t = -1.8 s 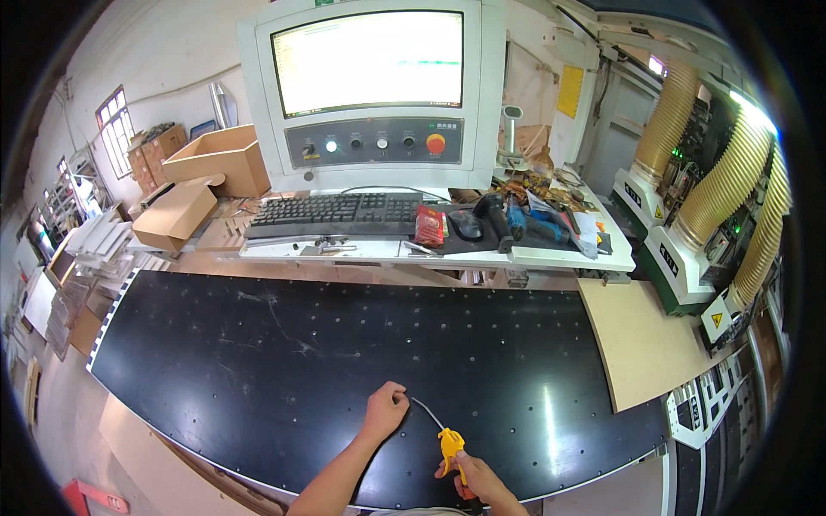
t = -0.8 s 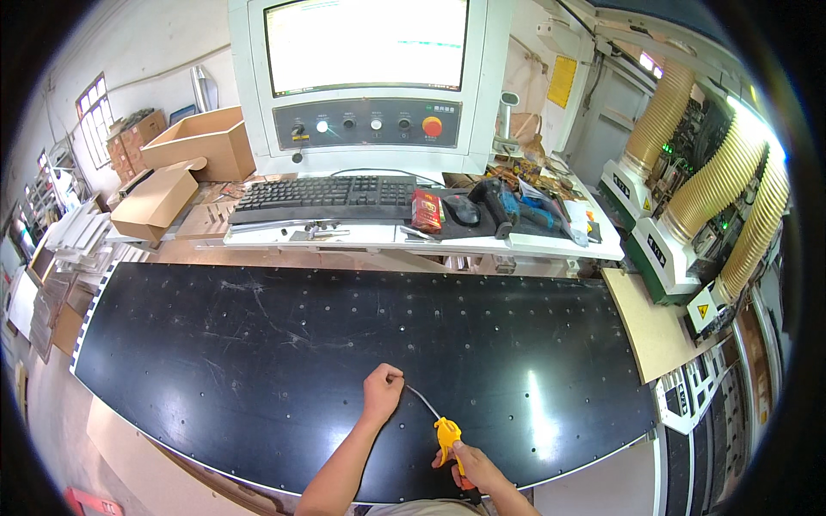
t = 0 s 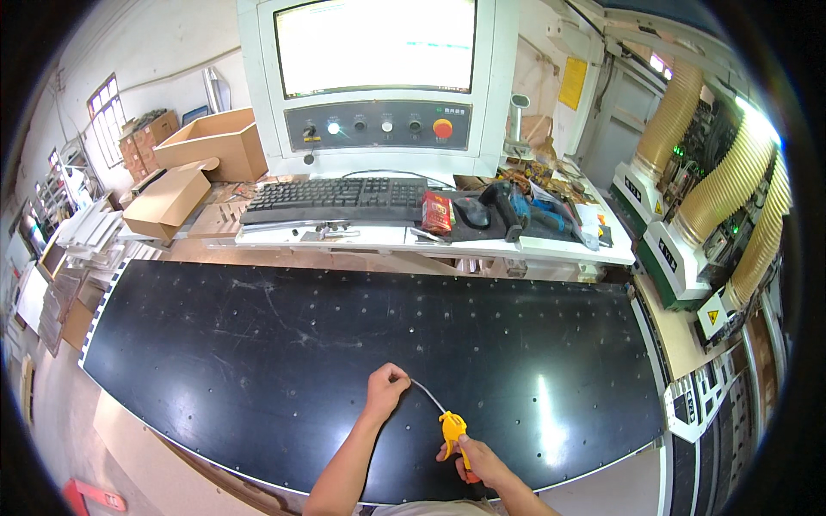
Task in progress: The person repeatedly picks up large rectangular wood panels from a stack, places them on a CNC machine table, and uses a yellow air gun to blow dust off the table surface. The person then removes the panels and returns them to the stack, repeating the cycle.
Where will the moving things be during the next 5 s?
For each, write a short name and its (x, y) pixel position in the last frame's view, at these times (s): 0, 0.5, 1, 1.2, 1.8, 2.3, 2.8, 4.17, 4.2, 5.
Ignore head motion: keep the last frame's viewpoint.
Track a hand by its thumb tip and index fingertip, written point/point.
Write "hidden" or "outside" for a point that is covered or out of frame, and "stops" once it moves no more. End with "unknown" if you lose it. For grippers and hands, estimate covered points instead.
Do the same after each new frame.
yellow air blow gun: (454, 431) (453, 432) (451, 433) (441, 432) (584, 417) (584, 487) outside (588, 387) (604, 384) (687, 350)
left hand: (408, 380)/(406, 380) (407, 376)/(405, 374) (404, 378)/(403, 376) (396, 376)/(397, 375) (401, 377)/(402, 381) (401, 364)/(395, 380) (403, 369)/(402, 372) (493, 422)/(489, 439) (503, 427)/(495, 444) (534, 437)/(518, 447)
right hand: (462, 436)/(445, 452) (461, 439)/(443, 453) (457, 441)/(442, 458) (452, 439)/(438, 456) (580, 425)/(558, 436) (596, 490)/(571, 502) outside (581, 406)/(560, 416) (602, 399)/(582, 408) (684, 352)/(686, 363)

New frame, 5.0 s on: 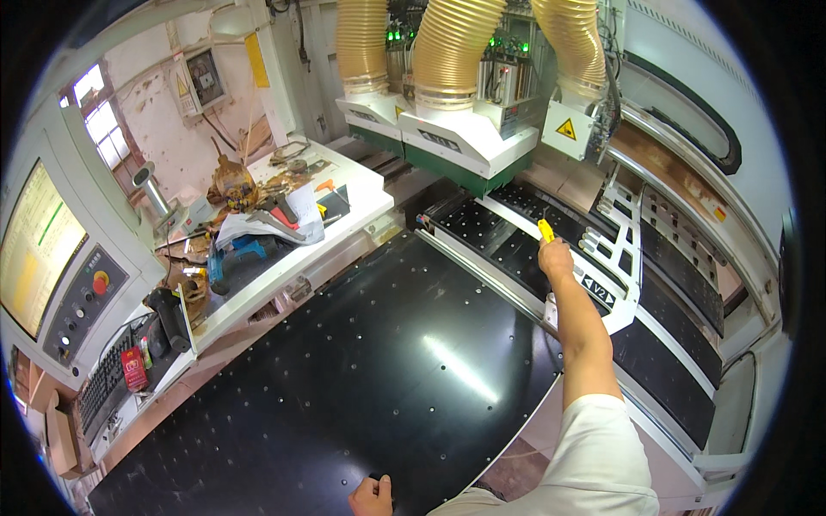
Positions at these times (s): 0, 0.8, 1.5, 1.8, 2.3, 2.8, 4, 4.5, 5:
yellow air blow gun: (547, 232) (537, 232) (537, 228) (535, 230) (538, 231) (537, 230) (570, 399) (483, 462) hidden
large rectangular wood panel with groove: (568, 174) (568, 174) (568, 174) (568, 174) (568, 174) (568, 174) (295, 403) (243, 457) outside
left hand: (387, 476)/(382, 488) (394, 489)/(388, 501) (403, 484)/(396, 495) (402, 485)/(394, 495) (400, 485)/(393, 496) (402, 484)/(394, 494) (321, 434)/(310, 432) (304, 448)/(297, 439) outside
right hand: (544, 239)/(557, 245) (534, 239)/(545, 247) (536, 237)/(549, 243) (534, 239)/(549, 242) (537, 239)/(552, 244) (536, 239)/(551, 243) (554, 403)/(553, 398) (529, 413)/(534, 406) (514, 365)/(530, 342)

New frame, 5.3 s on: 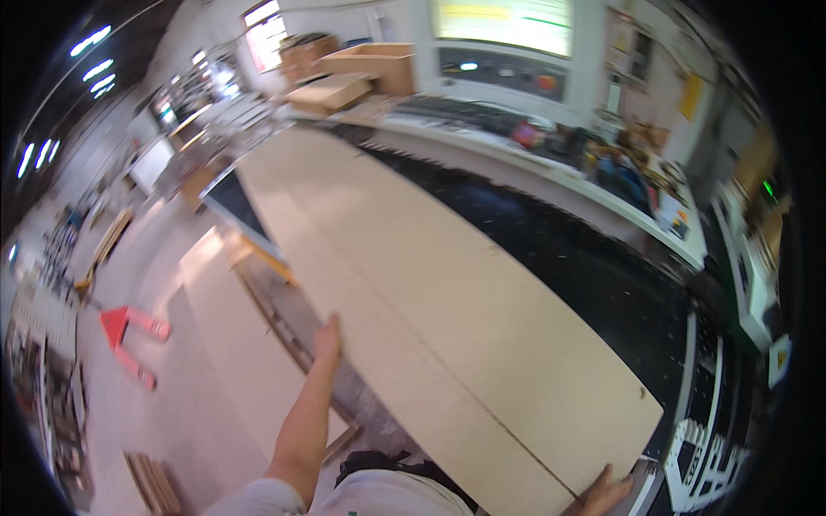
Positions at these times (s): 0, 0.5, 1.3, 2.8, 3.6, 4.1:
large rectangular wood panel with groove: (416, 310) (330, 349) (181, 481) (93, 494) (113, 483) hidden
large plain rectangular wood panel: (245, 348) (245, 348) (245, 348) (245, 348) (245, 348) (266, 396)
left hand: (334, 313)/(338, 329) (290, 381)/(301, 400) outside (129, 514)/(137, 513) (210, 499)/(213, 507) (280, 461)/(284, 473)
right hand: (614, 467)/(636, 468) (575, 480)/(587, 479) (427, 451)/(443, 443) (115, 452)/(119, 453) (275, 485)/(282, 483) (344, 427)/(355, 413)

